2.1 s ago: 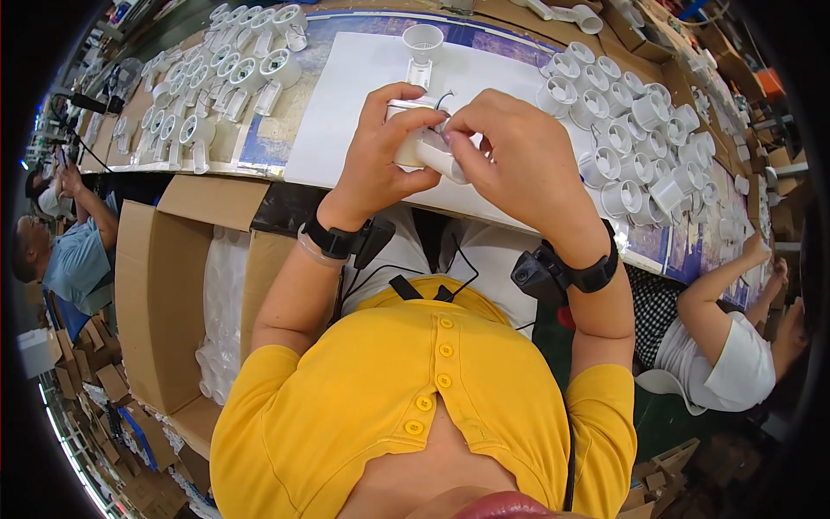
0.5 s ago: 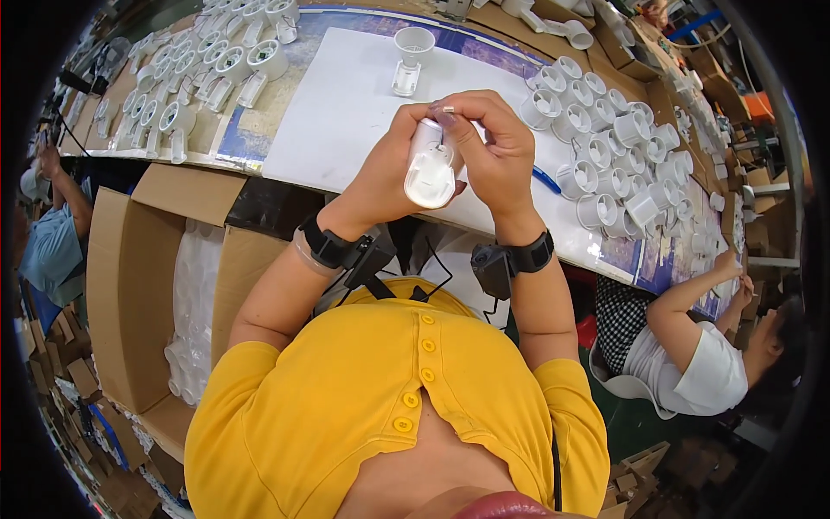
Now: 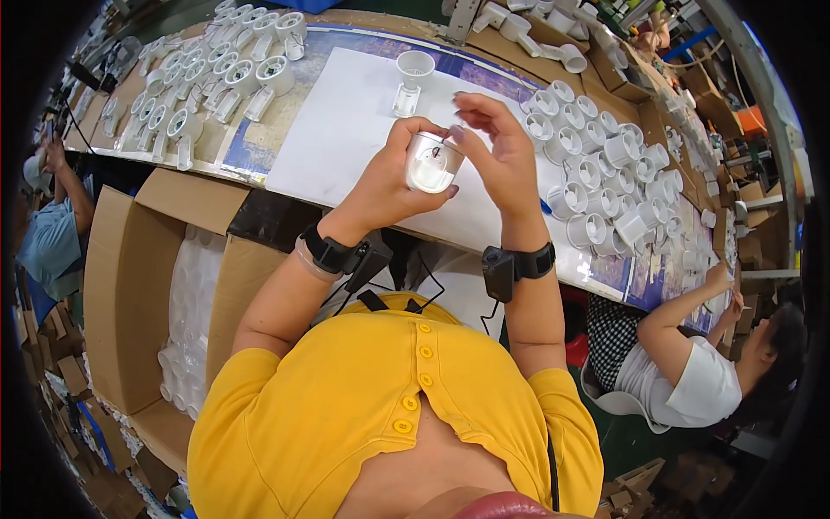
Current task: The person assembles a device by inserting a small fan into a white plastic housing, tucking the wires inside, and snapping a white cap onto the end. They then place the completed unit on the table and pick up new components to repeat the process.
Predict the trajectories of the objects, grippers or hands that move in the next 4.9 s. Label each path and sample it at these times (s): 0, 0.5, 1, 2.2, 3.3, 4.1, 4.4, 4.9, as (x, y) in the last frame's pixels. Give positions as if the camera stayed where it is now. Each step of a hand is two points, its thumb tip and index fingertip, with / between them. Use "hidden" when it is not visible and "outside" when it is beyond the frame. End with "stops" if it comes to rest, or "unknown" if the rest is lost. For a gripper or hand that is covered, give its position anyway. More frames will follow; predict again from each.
white fan housing with wires: (432, 161) (435, 168) (432, 162) (447, 168) (447, 161) (472, 150) (466, 159) (461, 138)
left hand: (454, 195)/(436, 130) (456, 192)/(440, 130) (453, 187)/(435, 118) (468, 200)/(439, 101) (475, 195)/(452, 130) (463, 148)/(457, 104) (435, 131)/(456, 117) (468, 167)/(449, 98)
right hand: (455, 130)/(452, 116) (451, 135)/(449, 129) (473, 132)/(457, 119) (460, 141)/(436, 136) (471, 126)/(456, 131) (505, 125)/(486, 113) (496, 128)/(475, 117) (522, 108)/(501, 97)

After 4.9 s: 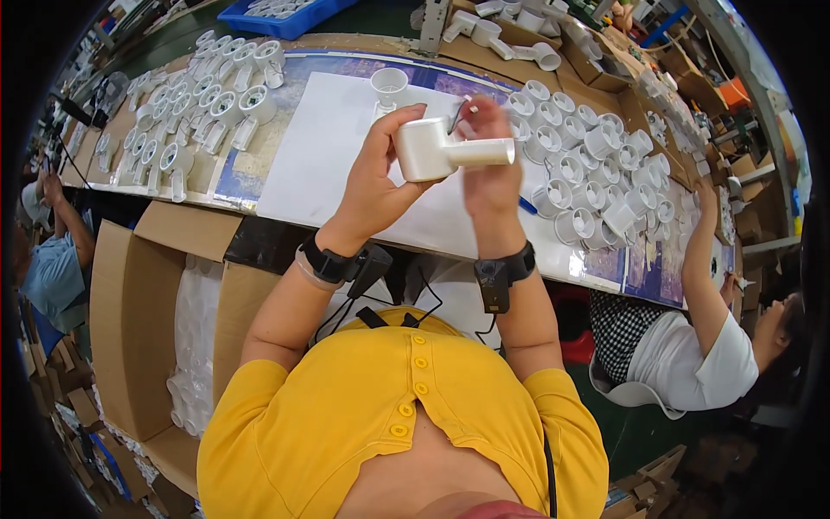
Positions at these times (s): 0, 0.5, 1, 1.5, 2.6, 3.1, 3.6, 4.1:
white fan housing with wires: (433, 149) (423, 138) (389, 133) (396, 128) (426, 147) (424, 164) (365, 157) (300, 92)
left hand: (443, 176)/(418, 112) (415, 165)/(401, 104) (360, 125)/(368, 99) (365, 125)/(377, 87) (457, 169)/(404, 105) (436, 188)/(399, 112) (378, 197)/(368, 150) (306, 114)/(286, 97)
right hand: (491, 112)/(470, 103) (423, 179)/(440, 105) (386, 151)/(400, 98) (388, 147)/(408, 92) (461, 126)/(438, 109) (437, 142)/(425, 126) (378, 162)/(376, 122) (385, 216)/(374, 201)

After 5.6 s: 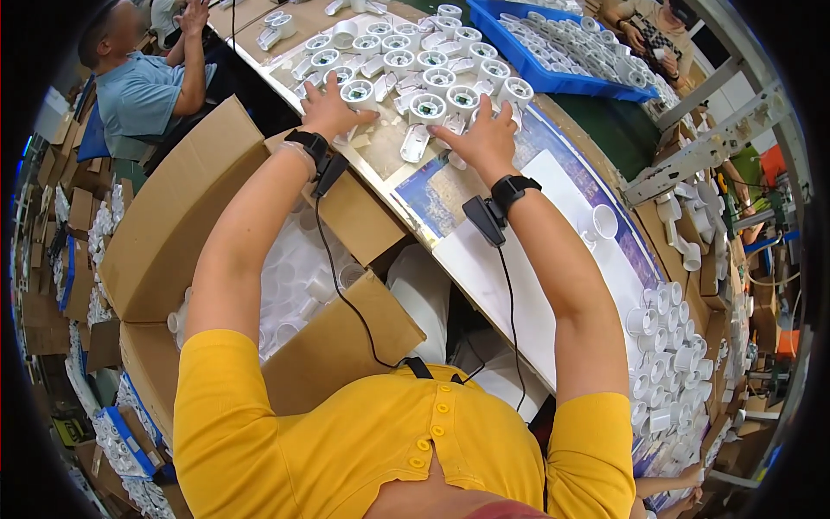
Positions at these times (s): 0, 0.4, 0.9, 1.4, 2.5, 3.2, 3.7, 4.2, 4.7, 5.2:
white fan housing with wires: (515, 97) (515, 97) (515, 97) (515, 97) (515, 97) (515, 97) (515, 97) (515, 97) (510, 102) (468, 92)
white fan housing with green board: (462, 103) (448, 91) (420, 75) (394, 62) (384, 60) stops
white fan housing with green board: (425, 113) (414, 102) (387, 87) (364, 74) (358, 59) stops
white fan housing with green board: (357, 96) (350, 87) (341, 73) (327, 64) (331, 72) (326, 68) stops
white plastic fan housing: (449, 14) (449, 14) (449, 14) (449, 14) (449, 14) (446, 16) (420, 11) (408, 10) stops
white fan housing with green board: (493, 74) (493, 74) (493, 74) (493, 74) (493, 74) (493, 74) (493, 74) (493, 74) (493, 74) (457, 66)
left hand: (372, 121)/(332, 74) (369, 108)/(322, 67) (357, 93)/(309, 59) (344, 80)/(296, 54) (318, 63)/(288, 42) (326, 73)/(290, 75) (329, 74)/(297, 71) (322, 78)/(289, 76) unknown
right hand: (433, 133)/(486, 99) (423, 123)/(474, 86) (398, 107)/(446, 70) (374, 92)/(419, 59) (368, 84)/(393, 44) (444, 11)/(453, 0) (426, 16)/(428, 4) (469, 33)/(475, 14) (495, 90)/(516, 63) (453, 77)/(478, 58)

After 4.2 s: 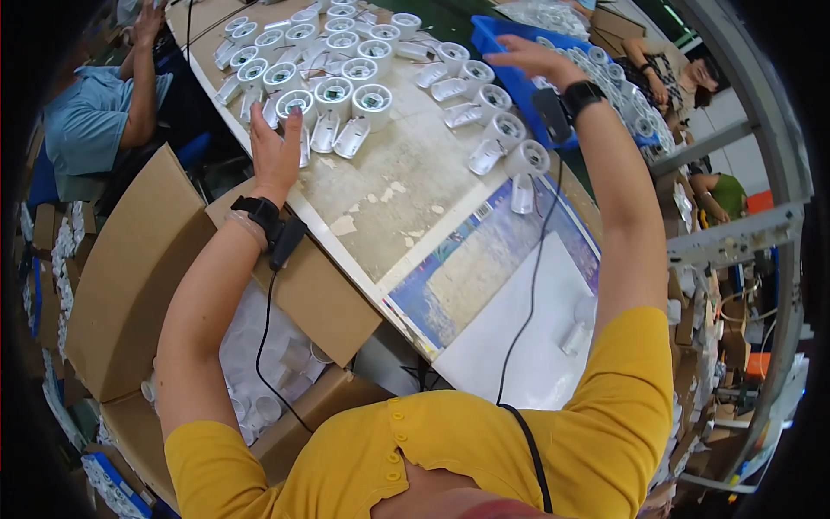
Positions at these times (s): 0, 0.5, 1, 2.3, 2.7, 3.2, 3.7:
white fan housing with wires: (527, 163) (529, 170) (482, 153) (466, 145) (466, 145) (457, 125) (464, 126)
white fan housing with green board: (504, 131) (504, 131) (468, 109) (452, 107) (452, 107) hidden hidden
right hand: (486, 63)/(493, 36) (510, 145)/(535, 108) (463, 124)/(493, 98) (469, 35)/(454, 45) (523, 149)/(523, 154) (589, 437)/(595, 403) (616, 443)/(608, 424)

